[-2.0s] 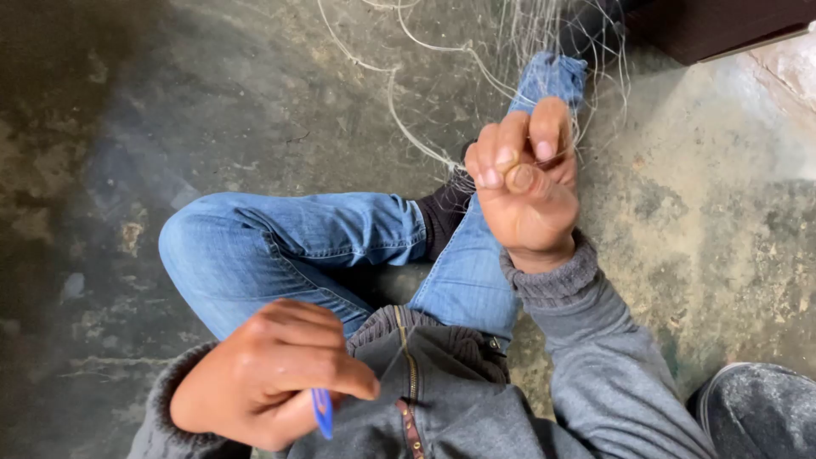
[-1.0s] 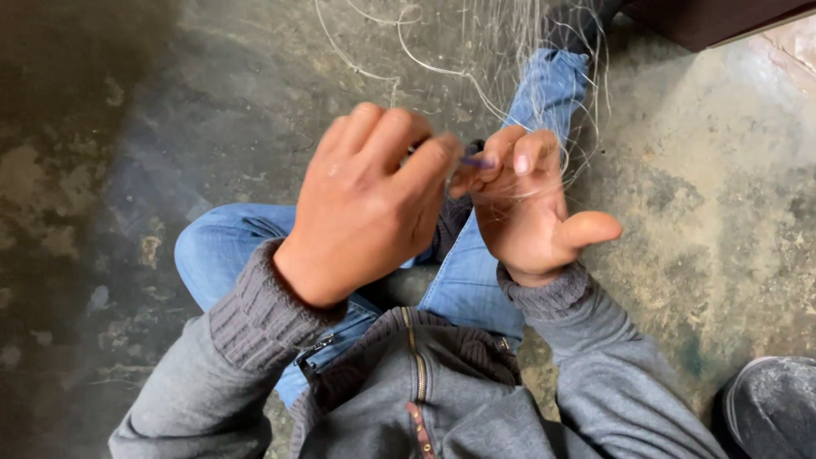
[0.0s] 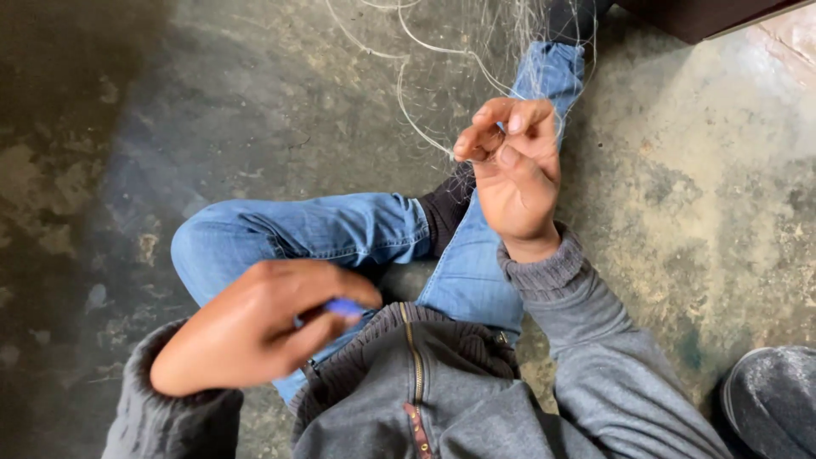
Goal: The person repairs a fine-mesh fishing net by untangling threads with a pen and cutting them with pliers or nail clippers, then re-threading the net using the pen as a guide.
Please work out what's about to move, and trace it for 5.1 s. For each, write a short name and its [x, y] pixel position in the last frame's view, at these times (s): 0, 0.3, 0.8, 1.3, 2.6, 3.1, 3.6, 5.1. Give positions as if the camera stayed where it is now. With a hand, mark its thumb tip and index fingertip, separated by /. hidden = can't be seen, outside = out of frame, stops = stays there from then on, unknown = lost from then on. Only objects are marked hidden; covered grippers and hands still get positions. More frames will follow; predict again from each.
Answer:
blue plastic netting needle: [334, 309] [195, 389] outside [370, 64] [122, 184] [333, 341] [375, 169] [299, 115]
fine-mesh fishing net with white cord: [516, 69] [516, 67] [532, 63] [519, 49] [515, 56] [509, 67] [466, 70] [510, 78]
left hand: [352, 315]/[377, 306] [267, 389]/[320, 389] outside [298, 60]/[357, 35] [143, 157]/[125, 167] [328, 317]/[335, 313] [408, 167]/[415, 152] [300, 133]/[331, 88]
right hand: [503, 150]/[517, 135] [504, 165]/[525, 140] [483, 161]/[530, 146] [518, 113]/[525, 128] [577, 129]/[527, 147] [626, 118]/[530, 135] [584, 152]/[489, 122] [526, 162]/[528, 150]

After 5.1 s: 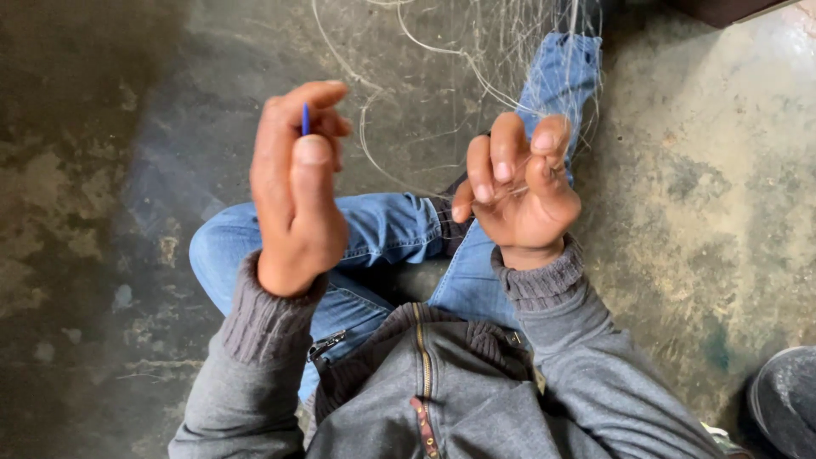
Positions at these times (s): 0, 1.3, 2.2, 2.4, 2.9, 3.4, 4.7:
blue plastic netting needle: [306, 122] [495, 208] [284, 454] [270, 455] [390, 167] [465, 166] [412, 256]
fine-mesh fishing net with white cord: [520, 77] [510, 82] [535, 64] [545, 63] [557, 73] [524, 82] [545, 80]
left hand: [306, 141]/[338, 94] [488, 216]/[495, 193] [174, 444]/[213, 413] [303, 375]/[323, 356] [364, 151]/[394, 136] [449, 160]/[446, 151] [393, 267]/[401, 265]
right hand: [538, 163]/[541, 151] [491, 223]/[516, 177] [488, 137]/[533, 118] [490, 132]/[543, 120] [531, 155]/[551, 141] [512, 169]/[516, 156] [589, 146]/[564, 133]

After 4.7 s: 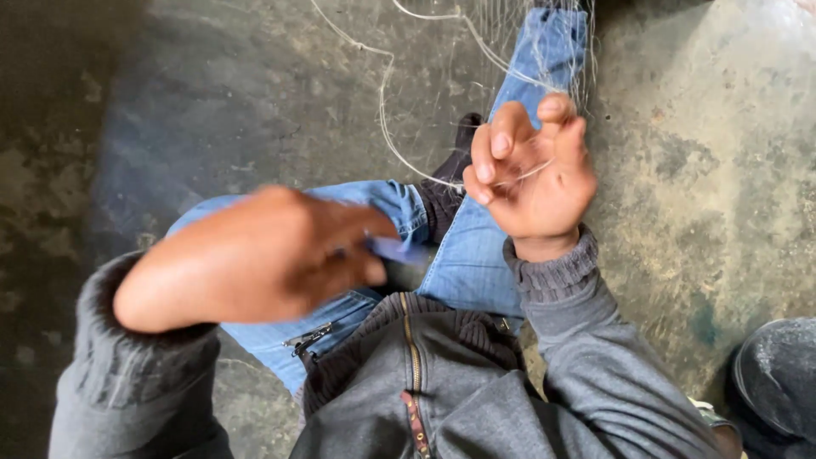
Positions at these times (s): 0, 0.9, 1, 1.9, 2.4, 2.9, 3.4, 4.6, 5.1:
blue plastic netting needle: [389, 249] hidden hidden [426, 223] [446, 183] [465, 212] [297, 421] [498, 315] [444, 194]
fine-mesh fishing net with white cord: [525, 57] [495, 84] [496, 84] [515, 99] [512, 101] [502, 101] [501, 88] [511, 95] [507, 100]
right hand: [573, 127]/[545, 114] [514, 203]/[508, 155] [505, 216]/[510, 160] [592, 249]/[541, 155] [568, 268]/[523, 164] [585, 196]/[494, 170] [538, 200]/[510, 144] [532, 245]/[528, 160] [568, 200]/[526, 162]

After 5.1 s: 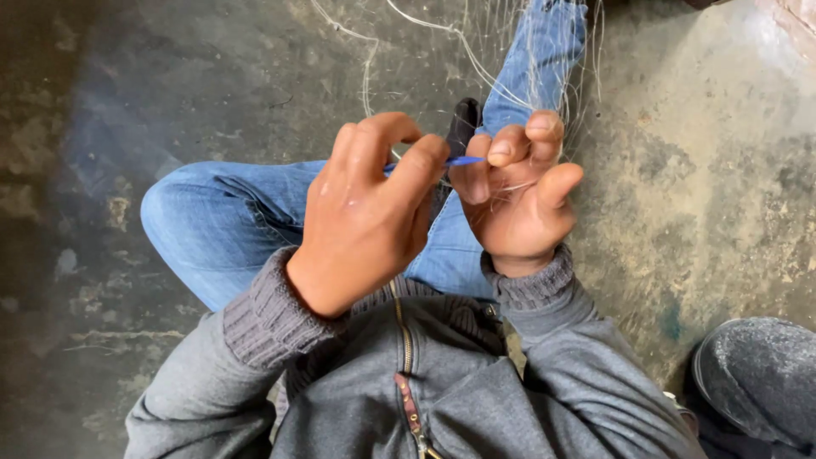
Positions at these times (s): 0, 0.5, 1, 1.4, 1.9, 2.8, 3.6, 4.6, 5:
blue plastic netting needle: [451, 162] [487, 189] [328, 179] [299, 370] [404, 81] [552, 406] [482, 153] [439, 259] [438, 278]
fine-mesh fishing net with white cord: [520, 70] [521, 75] [515, 64] [523, 55] [512, 55] [513, 48] [529, 60] [527, 51] [522, 49]
left hand: [430, 161]/[436, 150] [468, 194]/[469, 167] [341, 209]/[361, 225] [331, 351]/[393, 354] [389, 65]/[414, 76] [532, 382]/[551, 368] [436, 153]/[451, 152] [448, 270]/[459, 249] [446, 284]/[474, 240]
right hand: [572, 177]/[534, 136] [580, 169]/[523, 152] [519, 163]/[511, 114] [531, 159]/[515, 113] [531, 184]/[510, 139] [499, 194]/[513, 137] [520, 249]/[522, 161] [566, 180]/[524, 149] [555, 171]/[502, 145]

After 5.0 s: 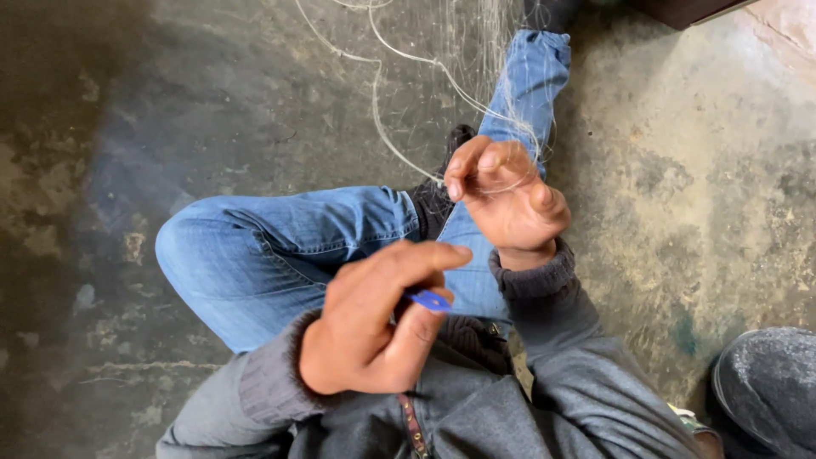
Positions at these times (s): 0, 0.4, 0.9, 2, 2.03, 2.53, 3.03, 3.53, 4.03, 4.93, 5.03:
blue plastic netting needle: [427, 300] [480, 352] [491, 322] [458, 163] [461, 164] [478, 213] [229, 409] [446, 178] [458, 183] [379, 316] [341, 306]
fine-mesh fishing net with white cord: [497, 87] [497, 84] [472, 90] [490, 89] [490, 90] [483, 88] [517, 84] [483, 101] [461, 98] [487, 91] [495, 90]
left hand: [435, 305]/[460, 262] [457, 326]/[481, 302] [466, 317]/[478, 295] [425, 148]/[432, 145] [423, 149]/[430, 148] [447, 191]/[465, 181] [353, 374]/[335, 421] [404, 189]/[421, 175] [427, 193]/[431, 174] [389, 321]/[421, 308] [367, 313]/[400, 301]
right hand: [536, 194]/[486, 172] [546, 174]/[489, 170] [454, 220]/[475, 191] [516, 167]/[486, 195] [515, 166]/[483, 196] [487, 185]/[470, 187] [462, 172]/[494, 158] [527, 225]/[476, 200] [514, 159]/[460, 205] [519, 190]/[494, 168] [528, 189]/[499, 171]

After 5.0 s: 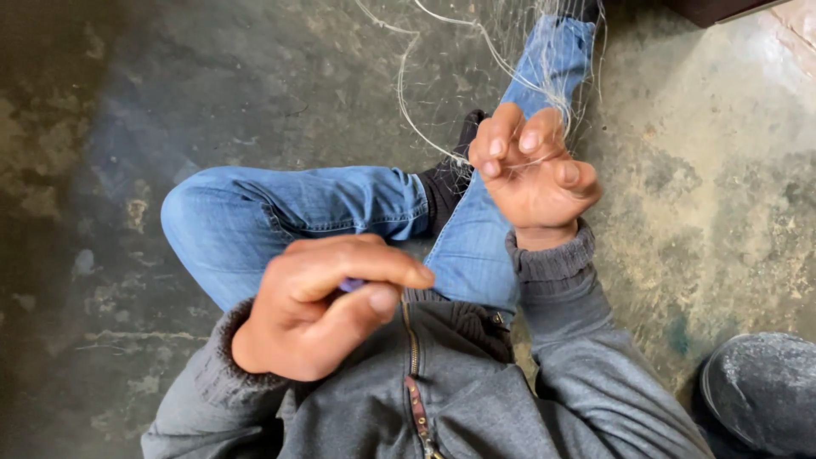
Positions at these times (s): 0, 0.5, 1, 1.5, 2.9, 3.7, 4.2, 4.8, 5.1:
blue plastic netting needle: [351, 284] [470, 416] [519, 424] stops
fine-mesh fishing net with white cord: [533, 66] [550, 59] [576, 68] [639, 53] [626, 53] [613, 60] [612, 60] [604, 59] [607, 45]
metal nail clippers: [317, 310] [317, 310] [320, 320] [322, 325] [588, 143] [585, 139] [590, 141] [588, 148] [469, 199]
left hand: [391, 290]/[424, 279] [504, 431]/[570, 417] [435, 340]/[431, 312] [318, 348]/[313, 329] [540, 127]/[554, 97] [543, 127]/[554, 103] [551, 133]/[560, 107] [546, 135]/[558, 122] [456, 175]/[465, 137]
right hand: [557, 174]/[529, 153] [613, 155]/[575, 116] [652, 143]/[606, 108] [675, 127]/[651, 89] [658, 135]/[612, 112] [664, 152]/[595, 122] [666, 150]/[594, 123] [657, 150]/[586, 125] [666, 127]/[606, 75]

